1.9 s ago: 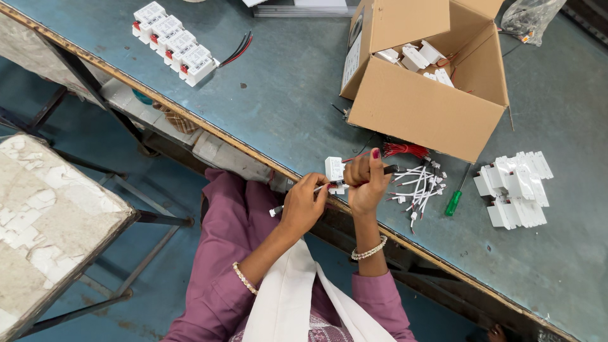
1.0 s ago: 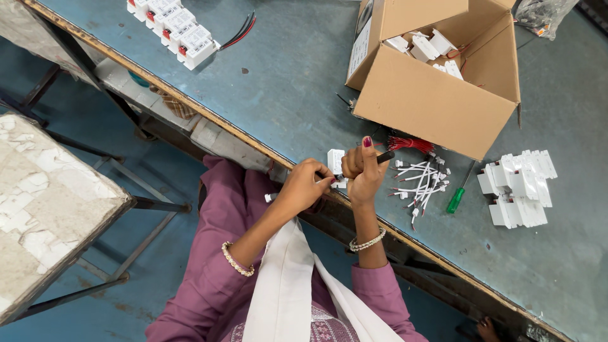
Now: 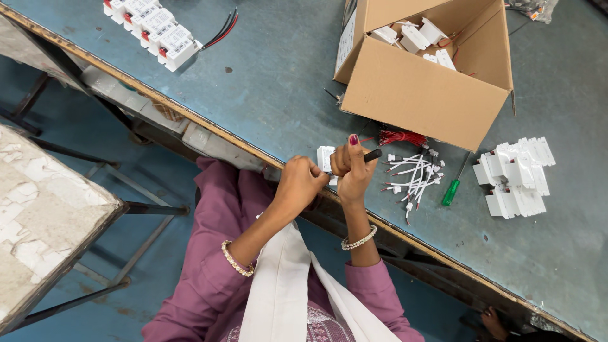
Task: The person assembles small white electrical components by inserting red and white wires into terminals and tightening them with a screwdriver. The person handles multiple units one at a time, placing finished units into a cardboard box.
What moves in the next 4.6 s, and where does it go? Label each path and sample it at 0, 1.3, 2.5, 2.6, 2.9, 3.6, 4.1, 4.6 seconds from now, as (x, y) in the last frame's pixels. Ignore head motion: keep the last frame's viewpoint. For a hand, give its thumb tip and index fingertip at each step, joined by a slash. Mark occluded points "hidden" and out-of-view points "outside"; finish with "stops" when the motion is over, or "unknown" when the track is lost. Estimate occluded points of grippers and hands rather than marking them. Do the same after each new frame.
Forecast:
black pen: (365, 159) (364, 163) (363, 162) (363, 161) (362, 161) (364, 161) (395, 164) (444, 179)
white driver unit with red and black leads: (327, 161) (327, 161) (327, 161) (327, 161) (327, 161) (327, 161) (331, 171) (332, 175)
white connector wire: (293, 194) (311, 181) (307, 181) (306, 181) (308, 180) (310, 180) (307, 178) (305, 183)
right hand: (355, 139)/(355, 168) (358, 144)/(356, 172) (358, 147)/(355, 173) (358, 146)/(355, 172) (357, 145)/(353, 170) (357, 145)/(353, 170) (394, 147)/(386, 175) (454, 185)/(465, 175)

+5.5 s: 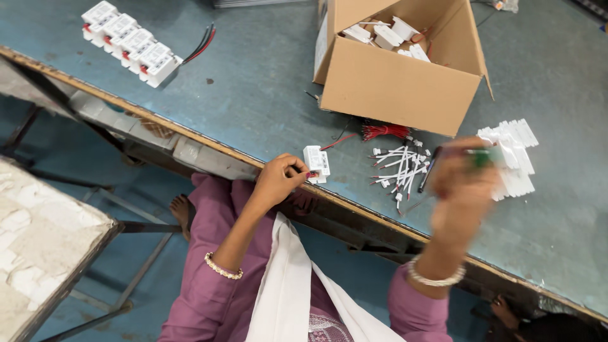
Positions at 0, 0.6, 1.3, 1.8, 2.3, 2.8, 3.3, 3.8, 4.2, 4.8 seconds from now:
green-handled screwdriver: (472, 160) (335, 179) (373, 158) (365, 153) (357, 146) (356, 146) (355, 146) (357, 150) (363, 152) (366, 153)
white connector wire: (293, 178) (282, 183) (281, 182) (280, 183) (279, 186) (278, 185) (277, 180) (285, 179) (275, 185) (276, 186)
right hand: (458, 162)/(461, 151) (315, 174)/(314, 173) (427, 134)/(400, 164) (414, 119)/(396, 157) (394, 108)/(385, 149) (388, 105)/(381, 145) (385, 107)/(379, 144) (386, 108)/(384, 144) (389, 111)/(388, 145) (390, 114)/(390, 144)

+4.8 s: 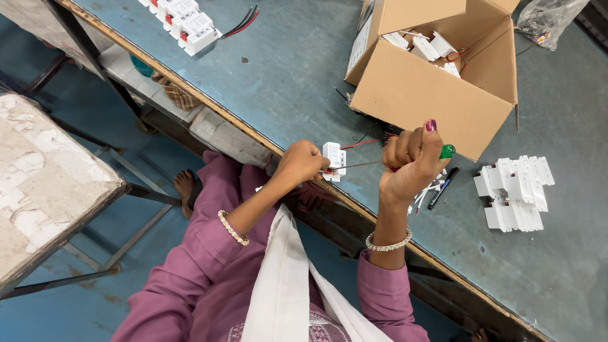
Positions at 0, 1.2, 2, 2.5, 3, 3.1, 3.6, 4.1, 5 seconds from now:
green-handled screwdriver: (405, 159) (410, 154) (417, 158) (358, 199) (349, 211) (351, 213) (410, 191) (461, 113) (475, 239)
white driver unit with red and black leads: (334, 161) (334, 161) (334, 161) (334, 163) (333, 176) (335, 177) (422, 140) hidden hidden
white connector wire: (293, 177) (292, 176) (292, 173) (290, 168) (289, 191) (291, 191) (360, 147) hidden hidden
left hand: (323, 166)/(320, 171) (330, 167)/(320, 173) (325, 166)/(320, 171) (326, 175)/(315, 178) (317, 193)/(315, 192) (317, 194)/(316, 195) (337, 246)/(347, 203) outside/(456, 320) unknown
right hand: (434, 124)/(426, 156) (436, 123)/(430, 153) (445, 125)/(437, 159) (347, 180)/(341, 195) (346, 185)/(338, 197) (350, 188)/(338, 196) (442, 156)/(419, 162) (519, 82)/(486, 91) (462, 239)/(466, 235)

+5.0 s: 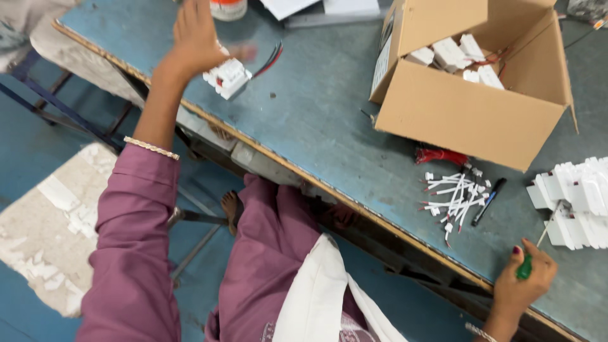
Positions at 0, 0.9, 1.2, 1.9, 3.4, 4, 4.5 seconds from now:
green-handled screwdriver: (530, 256) (532, 265) (533, 264) (523, 254) (518, 251) stops
row of four white driver units: hidden (215, 92) (260, 128) (348, 166) (353, 161) (336, 159) (336, 169)
right hand: (516, 257)/(521, 252) (517, 259)/(520, 258) (518, 258)/(520, 258) (496, 250)/(514, 240) (360, 150)/(350, 131) (335, 144)/(329, 121) (355, 156)/(375, 148)

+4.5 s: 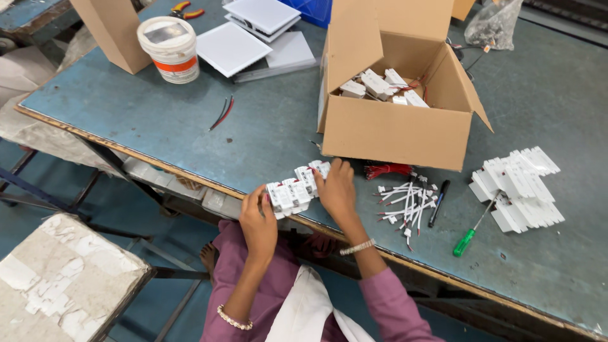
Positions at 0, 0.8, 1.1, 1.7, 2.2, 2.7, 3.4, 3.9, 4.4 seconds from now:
green-handled screwdriver: (470, 234) (470, 234) (470, 234) (470, 234) (470, 234) (470, 234) (485, 231) (462, 245) (471, 246)
row of four white driver units: (300, 187) (318, 201) (322, 198) stops
short red and black wires: (223, 114) (223, 114) (223, 114) (227, 107) (232, 115) (228, 115) (277, 181) (317, 205) (333, 201)
left hand: (269, 197)/(265, 184) (330, 220)/(329, 182) (315, 177)/(308, 157) (226, 112)/(220, 107) (232, 120)/(227, 115) (230, 122)/(223, 122) (277, 184)/(276, 179) (328, 218)/(331, 193) (342, 216)/(342, 186)
right hand: (314, 173)/(332, 164) (347, 202)/(350, 193) (354, 195)/(355, 190) (357, 198)/(358, 193) (358, 199)/(359, 194) (359, 199)/(359, 195) (469, 236)/(470, 216) (466, 267)/(452, 243) (472, 254)/(470, 240)

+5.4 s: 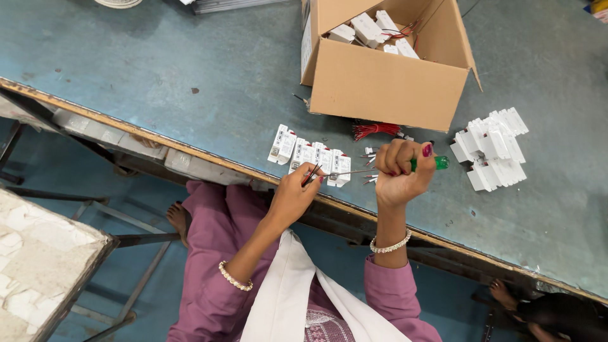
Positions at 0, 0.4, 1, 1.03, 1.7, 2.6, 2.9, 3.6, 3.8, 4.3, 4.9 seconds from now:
green-handled screwdriver: (397, 168) (394, 173) (403, 177) (403, 177) (402, 180) (394, 173) (391, 172) (369, 171) (378, 172) (373, 167) (368, 171)
short red and black wires: (310, 175) (308, 175) (311, 178) (311, 178) (312, 179) (316, 180) (310, 173) (295, 167) stops
left hand: (320, 179)/(320, 175) (322, 179)/(320, 176) (323, 184)/(321, 182) (323, 184)/(321, 182) (325, 184)/(322, 181) (328, 184)/(324, 181) (316, 174)/(318, 177) (302, 169)/(297, 167) (308, 178)/(306, 177) stops
right hand: (431, 149)/(410, 173) (420, 152)/(410, 179) (428, 155)/(418, 183) (428, 154)/(418, 183) (426, 158)/(417, 186) (412, 146)/(409, 177) (413, 146)/(407, 177) (386, 145)/(385, 174) (399, 146)/(397, 175) (395, 141)/(393, 173) (382, 145)/(382, 175)

